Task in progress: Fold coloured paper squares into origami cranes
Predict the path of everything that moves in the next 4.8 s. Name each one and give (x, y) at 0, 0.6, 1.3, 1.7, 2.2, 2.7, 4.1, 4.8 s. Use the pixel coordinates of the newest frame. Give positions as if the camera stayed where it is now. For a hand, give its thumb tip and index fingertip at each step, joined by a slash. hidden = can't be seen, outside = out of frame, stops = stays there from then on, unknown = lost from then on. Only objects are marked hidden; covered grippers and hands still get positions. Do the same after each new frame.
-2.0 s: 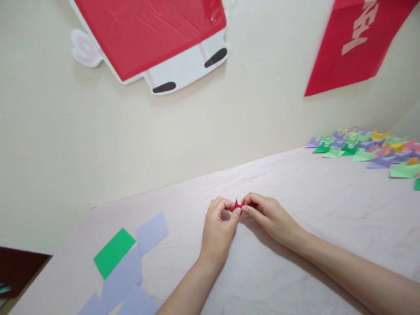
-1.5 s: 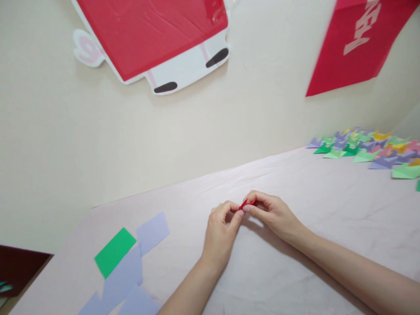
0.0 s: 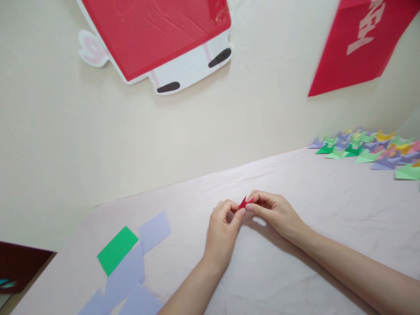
red paper crane: (243, 204) (243, 211) (245, 209) (247, 208) (247, 208) (250, 212) (248, 210) (249, 209)
left hand: (244, 209)/(245, 216) (242, 207)/(242, 210) (240, 206)/(240, 209) (245, 209)/(244, 216) (242, 209)/(244, 214) (248, 215)/(249, 220) (244, 209)/(242, 213) (241, 208)/(242, 213)

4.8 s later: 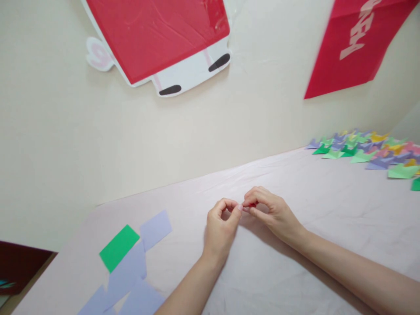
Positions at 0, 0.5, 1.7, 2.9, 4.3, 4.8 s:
right hand: (245, 205)/(246, 212) (247, 205)/(245, 211) (247, 204)/(246, 209) (244, 202)/(249, 208) (247, 205)/(242, 208) (244, 203)/(249, 202)

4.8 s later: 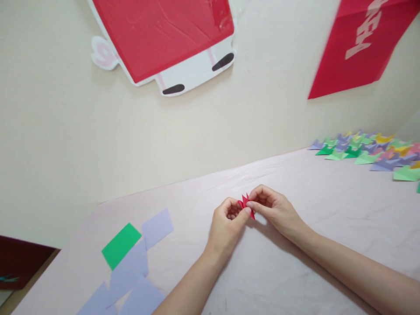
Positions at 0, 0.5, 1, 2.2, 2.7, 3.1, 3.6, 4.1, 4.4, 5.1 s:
left hand: (248, 208)/(245, 213) (246, 206)/(245, 211) (243, 205)/(241, 206) (250, 212)/(247, 223) (250, 209)/(250, 216) (246, 207)/(246, 214) (245, 208)/(246, 213) (243, 203)/(247, 209) (245, 210)/(246, 211) (242, 212)/(245, 215)
right hand: (246, 203)/(251, 202) (246, 202)/(247, 195) (244, 203)/(250, 207) (245, 206)/(251, 214) (246, 198)/(248, 206) (248, 199)/(251, 205) (249, 201)/(251, 207) (251, 201)/(248, 206) (250, 205)/(246, 208) (247, 204)/(243, 209)

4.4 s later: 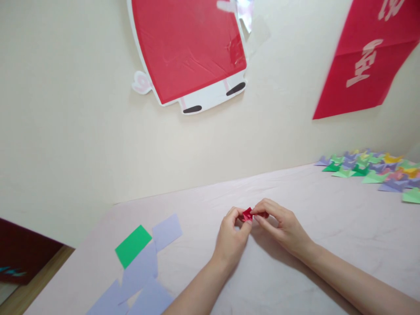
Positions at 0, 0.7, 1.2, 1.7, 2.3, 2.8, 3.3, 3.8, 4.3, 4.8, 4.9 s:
red paper crane: (248, 214) (248, 214) (250, 214) (353, 179) (353, 179) (357, 181) stops
lavender paper square: (141, 270) (141, 270) (141, 270) (141, 270) (141, 270) (141, 270) (141, 270) (141, 270) (141, 270) (139, 272) (167, 246)
green paper square: (133, 246) (133, 246) (133, 246) (133, 246) (133, 246) (133, 246) (133, 246) (140, 243) (141, 247) (135, 243) (151, 231)
left hand: (252, 220)/(252, 221) (249, 222)/(251, 225) (250, 222)/(255, 226) (251, 225)/(257, 225) (251, 225)/(257, 225) (253, 235)/(260, 231) (134, 264)/(132, 255) (138, 274)/(152, 244) (138, 271)/(150, 245) (146, 255)/(147, 250) (168, 237)/(166, 238)
right hand: (257, 215)/(253, 218) (254, 215)/(250, 220) (254, 216)/(253, 221) (362, 177)/(361, 183) (355, 178)/(358, 185) (312, 218)/(308, 200) (294, 241)/(283, 228) (298, 240)/(286, 230) (292, 240)/(283, 231) stops

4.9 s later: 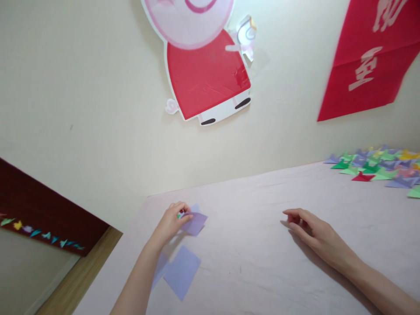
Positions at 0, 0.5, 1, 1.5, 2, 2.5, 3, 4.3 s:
lavender paper square: (194, 224) (285, 246) (278, 245) (277, 246) (277, 245) (279, 243) (280, 243) (291, 252)
green paper square: (180, 215) (172, 225) stops
left hand: (193, 218)/(192, 219) (274, 263)/(279, 255) (282, 286)/(275, 256) (282, 287)/(279, 257) (296, 292)/(281, 254) (300, 287)/(283, 253) (294, 285)/(278, 257) (306, 305)/(283, 248)
right hand: (291, 222)/(284, 215) (304, 250)/(295, 254) (279, 236)/(276, 239) (280, 235)/(274, 232) (277, 231)/(275, 236) (282, 241)/(277, 237) (295, 241)/(284, 228) (305, 238)/(293, 245)

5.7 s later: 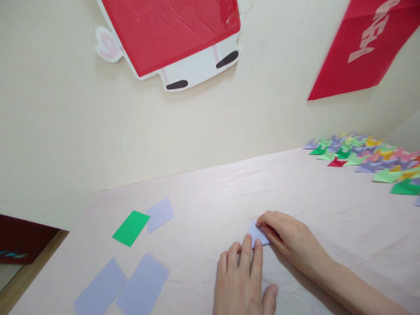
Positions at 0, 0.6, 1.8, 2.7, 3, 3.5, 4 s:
lavender paper square: (258, 234) (259, 234) (261, 235) (257, 236) (248, 238) (247, 240) (254, 250)
left hand: (275, 283)/(259, 242) (276, 282)/(257, 243) (274, 277)/(259, 249) (254, 283)/(248, 253) (245, 287)/(240, 258) (231, 290)/(233, 264) (247, 291)/(244, 248)
right hand: (263, 226)/(260, 231) (263, 225)/(257, 230) (276, 241)/(259, 226) (266, 242)/(258, 226) (266, 236)/(256, 227) (262, 240)/(251, 231) (269, 248)/(259, 256)

